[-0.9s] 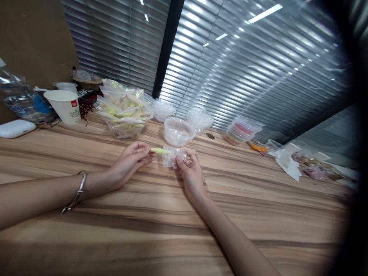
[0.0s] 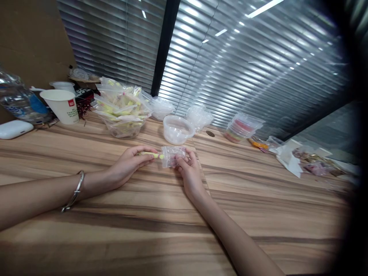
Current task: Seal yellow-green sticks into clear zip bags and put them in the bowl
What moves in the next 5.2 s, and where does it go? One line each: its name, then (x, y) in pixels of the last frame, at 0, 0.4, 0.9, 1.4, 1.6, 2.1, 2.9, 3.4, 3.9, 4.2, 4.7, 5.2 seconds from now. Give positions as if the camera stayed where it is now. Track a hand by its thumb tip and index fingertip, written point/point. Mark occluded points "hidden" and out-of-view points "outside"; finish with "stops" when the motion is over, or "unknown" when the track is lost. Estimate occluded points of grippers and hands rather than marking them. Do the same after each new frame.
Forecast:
yellow-green stick: (152, 155) (154, 157) (160, 156) (161, 157) (159, 156) (165, 156) (163, 159) (163, 162) (162, 164) (161, 163) (164, 160) (167, 158)
small clear zip bag: (173, 157) (170, 158) (171, 157) (173, 157) (171, 157) (169, 158) (166, 161) (165, 163) (162, 167) (161, 167) (162, 161) (164, 160)
left hand: (156, 156)/(158, 152) (156, 156)/(152, 153) (154, 155)/(148, 152) (156, 156)/(150, 155) (155, 154)/(148, 155) (156, 157)/(153, 155) (155, 158)/(155, 156) (157, 160)/(153, 160) (157, 160)/(160, 155) (157, 161)/(155, 157) (155, 157)/(153, 153) (157, 157)/(157, 154)
right hand: (179, 155)/(183, 149) (176, 156)/(180, 149) (176, 158)/(180, 149) (176, 156)/(179, 149) (172, 159)/(178, 148) (169, 161)/(173, 153) (170, 159)/(170, 159) (168, 163)/(168, 160) (165, 165)/(163, 162) (163, 166)/(162, 162) (165, 164)/(164, 156) (168, 162)/(166, 155)

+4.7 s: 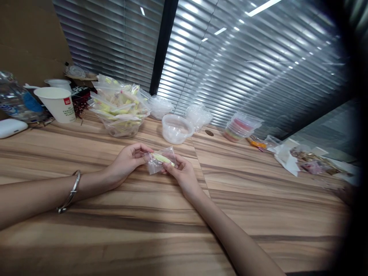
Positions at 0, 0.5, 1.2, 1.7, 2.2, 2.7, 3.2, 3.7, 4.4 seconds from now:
yellow-green stick: (163, 159) (166, 158) (163, 160) (163, 160) (165, 155) (163, 160) (152, 149) (147, 146) (149, 147)
small clear zip bag: (160, 160) (163, 160) (160, 163) (162, 163) (164, 156) (161, 159) (164, 155) stops
left hand: (154, 156)/(152, 153) (155, 156)/(156, 153) (155, 157)/(157, 153) (154, 157)/(148, 156) (154, 156)/(157, 149) (155, 157)/(160, 149) (146, 144)/(147, 145) (150, 148)/(147, 146) (143, 145)/(138, 142)
right hand: (164, 164)/(162, 155) (167, 161)/(165, 154) (168, 162)/(166, 158) (169, 159)/(167, 153) (171, 157)/(173, 152) (170, 160)/(168, 160) (174, 156)/(173, 154) stops

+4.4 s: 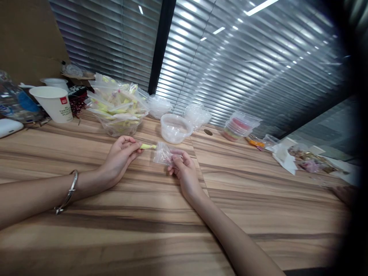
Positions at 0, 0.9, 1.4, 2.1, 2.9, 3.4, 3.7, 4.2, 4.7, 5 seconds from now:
yellow-green stick: (147, 146) (150, 151) (149, 155) (148, 149) (159, 155) (167, 156) (167, 156) (167, 156) (166, 156) (158, 159)
small clear zip bag: (164, 154) (167, 155) (163, 159) (164, 157) (164, 157) (166, 156) (166, 155) (166, 156) (165, 158) (157, 161)
left hand: (142, 145)/(136, 142) (146, 147)/(141, 147) (149, 150)/(143, 150) (142, 144)/(137, 142) (151, 152)/(149, 150) (153, 156)/(157, 150) (154, 159)/(159, 149) (155, 160)/(160, 148) (155, 162)/(160, 154) (153, 153)/(154, 149)
right hand: (174, 155)/(173, 152) (176, 156)/(175, 153) (174, 155)/(171, 153) (171, 156)/(171, 153) (173, 156)/(172, 154) (174, 155)/(174, 153) (174, 155)/(174, 152) (174, 155)/(172, 152) (172, 156)/(171, 151) (159, 167)/(159, 157)

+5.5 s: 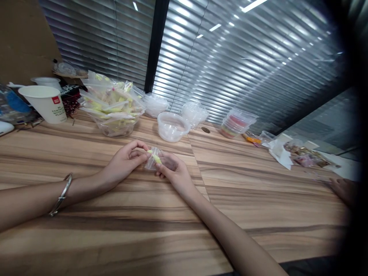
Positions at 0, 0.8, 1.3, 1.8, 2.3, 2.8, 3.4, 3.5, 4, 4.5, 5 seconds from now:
yellow-green stick: (156, 159) (142, 152) (144, 153) (144, 150) (148, 149) (155, 156) (157, 157) (157, 158) (161, 158) (164, 156) (165, 163)
small clear zip bag: (155, 160) (158, 158) (165, 157) (164, 157) (161, 157) (159, 159) (158, 160) (158, 160) (158, 159) (161, 157) (164, 159)
left hand: (150, 154)/(148, 150) (150, 153)/(147, 150) (149, 153)/(150, 151) (147, 151)/(144, 143) (144, 147)/(142, 142) (148, 151)/(145, 145) (149, 155)/(147, 155) (149, 155)/(148, 154) (150, 157)/(154, 153) (155, 162)/(161, 151) (156, 167)/(163, 151)
right hand: (157, 164)/(156, 155) (160, 162)/(160, 155) (164, 158)/(165, 152) (164, 158)/(165, 153) (162, 159)/(162, 154) (160, 161)/(159, 155) (158, 163)/(159, 157) (159, 162)/(159, 157) (160, 162)/(160, 156) (161, 160)/(160, 153) (164, 160)/(160, 154)

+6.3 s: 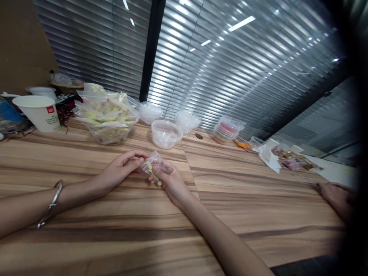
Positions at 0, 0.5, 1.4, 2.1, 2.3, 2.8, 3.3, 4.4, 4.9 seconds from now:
yellow-green stick: (154, 174) (154, 175) (150, 165) (156, 157) (154, 157) (154, 159) (141, 148) (139, 153) (139, 152)
small clear zip bag: (154, 164) (154, 165) (155, 161) (158, 155) (157, 157) (158, 159) (160, 157) (161, 169) (161, 171)
left hand: (144, 160)/(149, 159) (146, 164)/(151, 165) (146, 164)/(145, 162) (144, 159)/(145, 152) (143, 158)/(144, 153) (144, 158)/(144, 154) (134, 148)/(132, 149) (144, 161)/(144, 154) (138, 150)/(137, 145)
right hand: (154, 169)/(151, 162) (153, 170)/(150, 165) (157, 166)/(151, 160) (163, 163)/(161, 159) (167, 160)/(160, 162) (164, 162)/(161, 167) (166, 161)/(161, 160) (175, 155)/(156, 159) (172, 157)/(154, 160)

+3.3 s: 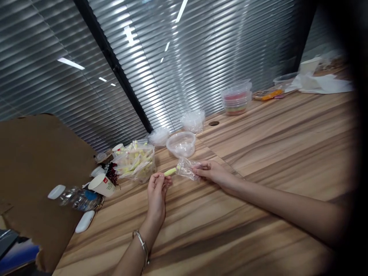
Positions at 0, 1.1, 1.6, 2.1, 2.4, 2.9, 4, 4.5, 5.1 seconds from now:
yellow-green stick: (170, 172) (169, 177) (169, 176) (172, 178) (173, 178) (180, 178) (192, 183) (191, 179) (194, 185)
small clear zip bag: (187, 169) (193, 179) (194, 181) (194, 184) (195, 185) (194, 185) (191, 183) (191, 179) (194, 184)
small whitish tube: hidden hidden hidden hidden hidden hidden (290, 156) (250, 155) (218, 154)
left hand: (164, 175)/(164, 176) (176, 181)/(173, 175) (167, 175)/(165, 171) (166, 175)/(166, 174) (168, 177)/(165, 172) (171, 178)/(167, 175) (182, 184)/(179, 184) (182, 181)/(180, 181) (184, 182)/(182, 181)
right hand: (193, 170)/(191, 171) (197, 161)/(184, 174) (195, 165)/(182, 175) (193, 169)/(184, 182) (193, 171)/(185, 181) (192, 171)/(184, 182) (193, 172)/(197, 178) unknown

